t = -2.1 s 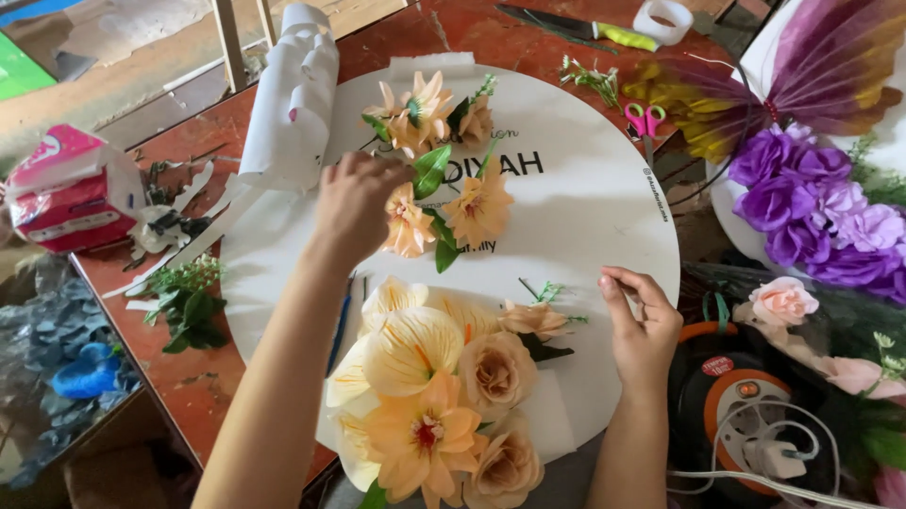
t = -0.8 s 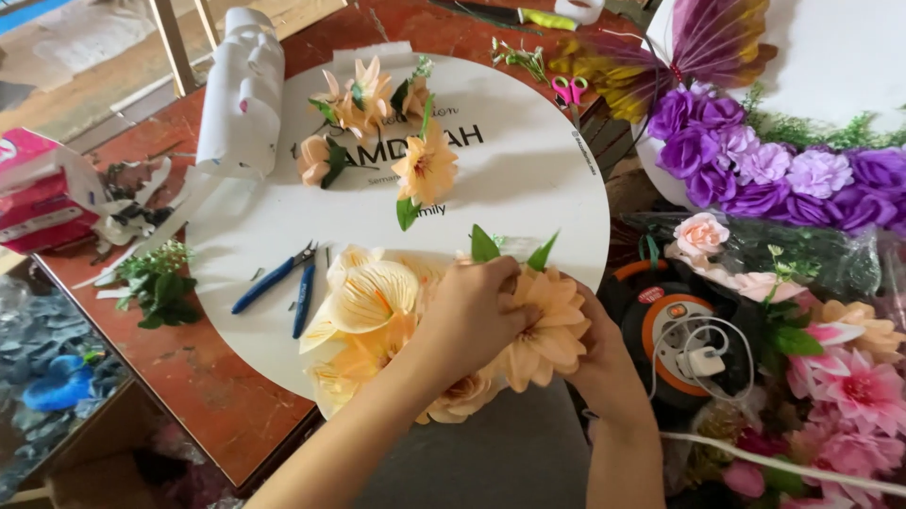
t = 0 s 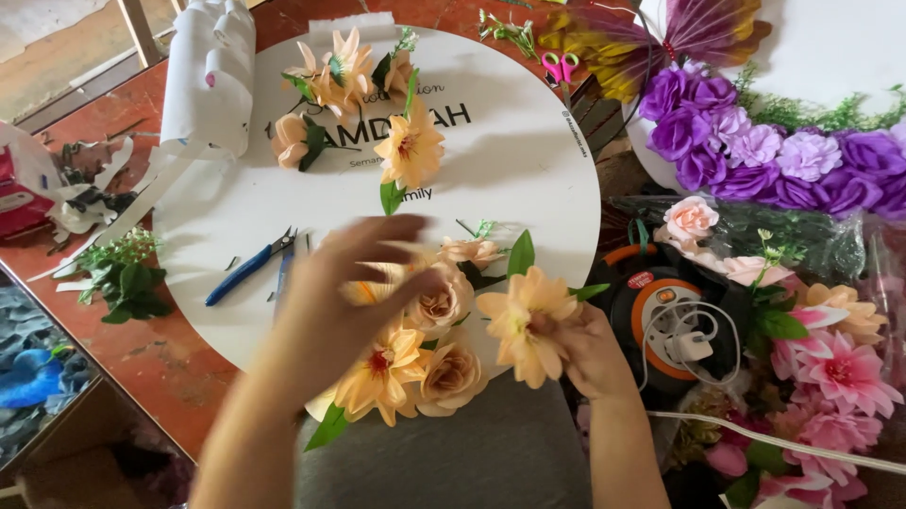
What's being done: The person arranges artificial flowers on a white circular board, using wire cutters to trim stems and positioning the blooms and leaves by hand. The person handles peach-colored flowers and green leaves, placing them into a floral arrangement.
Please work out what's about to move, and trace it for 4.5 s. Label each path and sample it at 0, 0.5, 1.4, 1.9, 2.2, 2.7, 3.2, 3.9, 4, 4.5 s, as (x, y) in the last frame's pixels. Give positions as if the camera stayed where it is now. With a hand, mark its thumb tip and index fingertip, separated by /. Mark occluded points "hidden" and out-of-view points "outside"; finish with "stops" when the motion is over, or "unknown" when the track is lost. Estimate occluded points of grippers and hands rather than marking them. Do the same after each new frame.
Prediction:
peach dahlia with green leaves: (529, 325) (526, 305) (527, 179) (505, 204) (471, 241) (439, 254) (436, 257) stops
left hand: (443, 284)/(435, 230) (224, 310)/(231, 302) (435, 334)/(440, 304) (415, 312)/(411, 305) (422, 309)/(421, 290) (389, 309)/(416, 297) (392, 312)/(415, 295) (393, 311)/(418, 289) (396, 312)/(419, 291) (412, 311)/(429, 279)
right hand: (535, 319)/(531, 316) (527, 306)/(521, 293) (529, 174)/(533, 169) (513, 198)/(510, 189) (479, 226)/(502, 207) (432, 251)/(438, 254) (426, 258)/(447, 249) (443, 266)/(479, 271) (432, 265)/(494, 251) (430, 267)/(449, 271)

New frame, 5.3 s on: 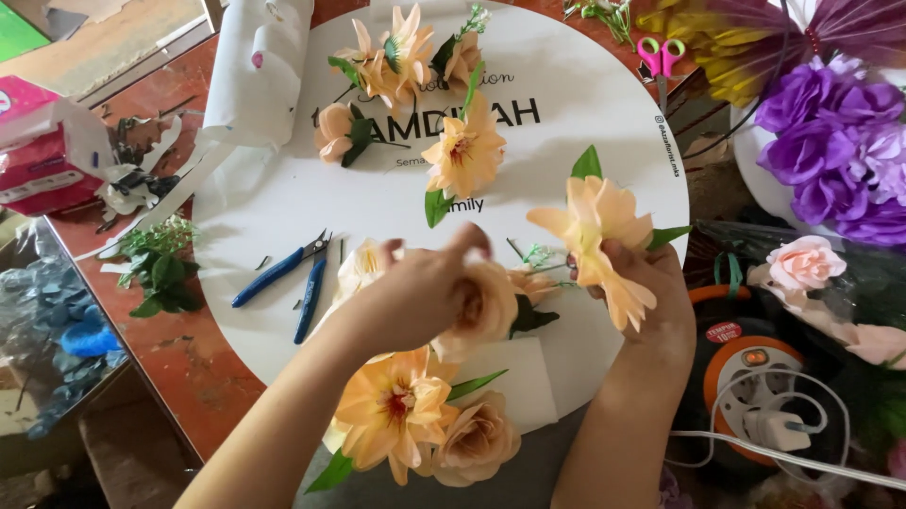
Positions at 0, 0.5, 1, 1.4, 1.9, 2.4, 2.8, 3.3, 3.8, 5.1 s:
peach dahlia with green leaves: (600, 243) (620, 205) (705, 210) (688, 207) (711, 212) (520, 329) (465, 347) (460, 349) (467, 326) (451, 332)
open peach rose: (476, 304) (492, 311) (566, 358) (583, 355) hidden hidden hidden hidden hidden hidden
left hand: (464, 299)/(477, 263) (463, 307)/(495, 299) (547, 325)/(552, 319) (551, 333)/(562, 324) (568, 342)/(567, 341) (395, 351)/(398, 343) (331, 397)/(338, 391) (292, 407)/(299, 397) (269, 426)/(273, 415) (454, 378)/(454, 380)
right hand: (596, 246)/(598, 238) (638, 222)/(601, 200) (702, 240)/(677, 210) (691, 230)/(667, 206) (721, 228)/(695, 200) (526, 320)/(547, 338) (476, 333)/(475, 308) (456, 347)/(461, 331) (470, 328)/(473, 280) (460, 336)/(458, 337)

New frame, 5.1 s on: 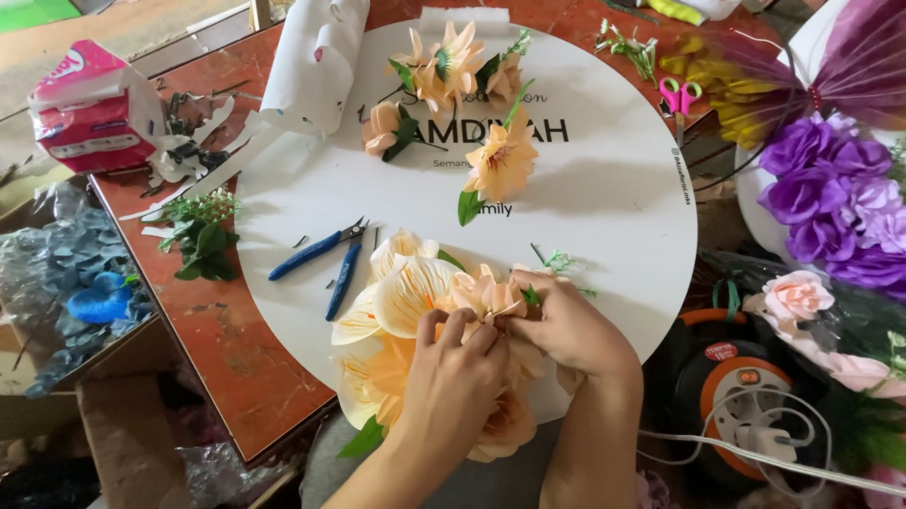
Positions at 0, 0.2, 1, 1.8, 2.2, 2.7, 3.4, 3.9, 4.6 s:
peach dahlia with green leaves: (488, 311) (493, 308) (510, 292) (507, 298) (507, 305) (510, 315) stops
left hand: (488, 354)/(487, 355) (488, 350)/(489, 359) (499, 329)/(498, 326) (502, 343)/(503, 354) (493, 360)/(504, 347) (487, 349)/(511, 323) (499, 369)/(491, 355) (474, 343)/(475, 331) (445, 342)/(445, 335)
right hand: (497, 316)/(494, 316) (506, 318)/(516, 319) (506, 296)/(501, 286) (519, 318)/(510, 280) (520, 315)/(511, 290) (615, 272)/(609, 260) (572, 280)/(585, 303) (619, 249)/(603, 268) (612, 336)/(605, 340)

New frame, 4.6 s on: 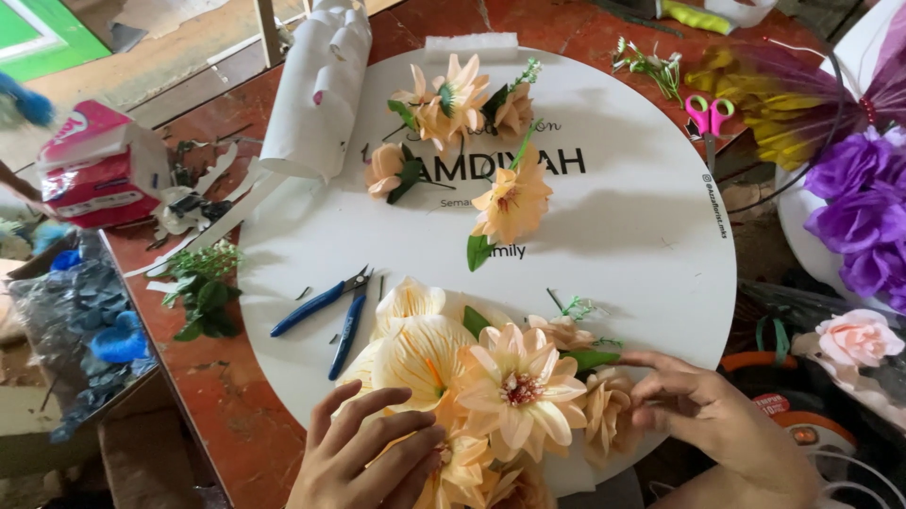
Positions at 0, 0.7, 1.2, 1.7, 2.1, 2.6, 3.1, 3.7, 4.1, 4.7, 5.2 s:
small peach rose: (385, 170) (385, 170) (385, 170) (385, 170) (385, 170) (385, 170) (401, 172) (537, 330) outside outside outside
thin dark green stem: hidden hidden hidden hidden hidden hidden hidden (601, 405) (606, 435) (612, 474) (616, 501)
left hand: (439, 444)/(439, 435) (394, 468)/(398, 455) (395, 463)/(401, 449) (379, 408)/(385, 373) (379, 304)/(376, 292) (393, 287)/(394, 272) (412, 200)/(409, 167) (503, 376)/(549, 374) outside outside outside
right hand: (636, 410)/(629, 413) (614, 423)/(605, 383) (661, 361)/(647, 332) (687, 318)/(665, 334) (680, 325)/(676, 359) (646, 357)/(624, 363) (669, 324)/(655, 322) (619, 393)/(633, 356) outside outside outside

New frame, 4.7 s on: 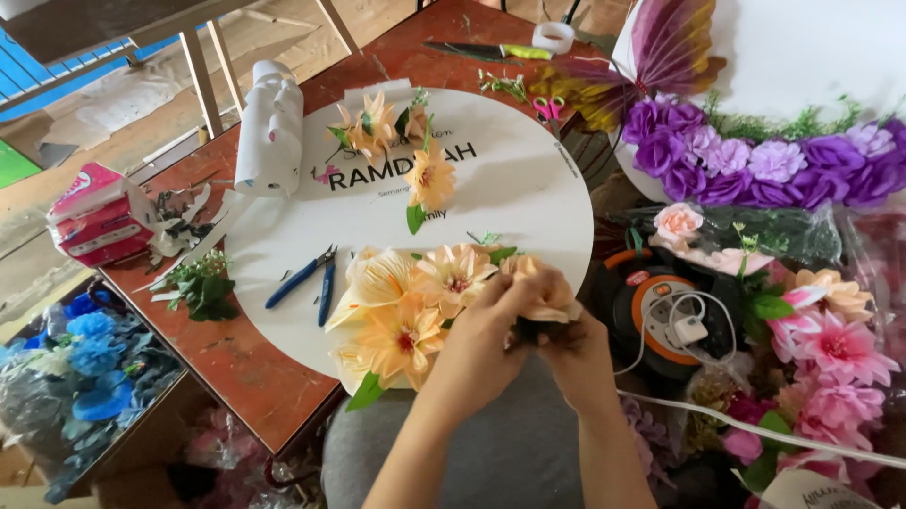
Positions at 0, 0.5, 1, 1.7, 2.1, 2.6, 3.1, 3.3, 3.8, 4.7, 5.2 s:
small peach rose: (541, 290) (473, 229) (224, 180) (172, 247) (236, 257) (227, 241) (318, 172) (355, 168) (388, 162) (364, 117) (249, 201)
short wire stem piece: hidden hidden hidden hidden hidden (336, 210) (376, 196) (419, 195) (449, 197) (482, 184) (448, 184)
thin dark green stem: (498, 266) (510, 289) (486, 237) (409, 239) stops
left hand: (522, 345)/(548, 288) (502, 259)/(501, 226) (305, 220)/(237, 192) (219, 281)/(171, 278) (271, 295)/(251, 275) (266, 264)/(232, 250) (380, 224)/(366, 187) (412, 224)/(391, 178) (429, 214)/(424, 197) (396, 220)/(382, 170) (262, 228)/(256, 219)
right hand: (534, 328)/(534, 317) (523, 292)/(512, 282) (489, 244)/(492, 234) (364, 215)/(366, 219) (355, 260)/(358, 249) (338, 213)/(343, 220) (421, 227)/(412, 205) (462, 224)/(465, 213) (488, 219)/(490, 209) (491, 216)/(507, 203) (474, 215)/(483, 202)

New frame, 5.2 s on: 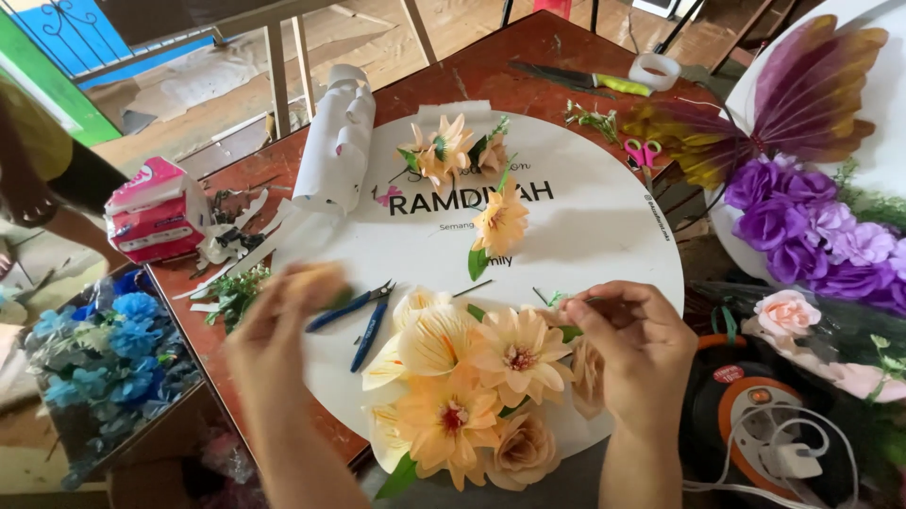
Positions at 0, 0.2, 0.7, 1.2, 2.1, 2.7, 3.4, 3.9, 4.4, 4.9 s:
small peach rose: (309, 287) (252, 324) (229, 314) (150, 342) (211, 336) (234, 334) hidden hidden (447, 320) (518, 273)
bunch of dark green leaves: (239, 320) (239, 320) (239, 320) (239, 320) (258, 323) (254, 319) (131, 474) hidden hidden hidden
short wire stem piece: (573, 303) (577, 302) (572, 305) (597, 305) (590, 305) (617, 307) (634, 322) (629, 332) (590, 323) (569, 312)
left hand: (315, 284)/(310, 269) (248, 317)/(239, 310) (211, 316)/(209, 306) (169, 330)/(135, 326) (268, 346)/(255, 322) (250, 337)/(247, 320) (128, 466)/(96, 465) (115, 501)/outside (461, 319)/(421, 233) (553, 280)/(522, 244)
right hand: (573, 309)/(588, 296) (578, 306)/(593, 297) (580, 307)/(591, 298) (589, 309)/(597, 292) (601, 300)/(606, 292) (630, 302)/(635, 293) (648, 303)/(656, 296) (642, 314)/(652, 305) (610, 315)/(616, 300) (586, 313)/(594, 313)

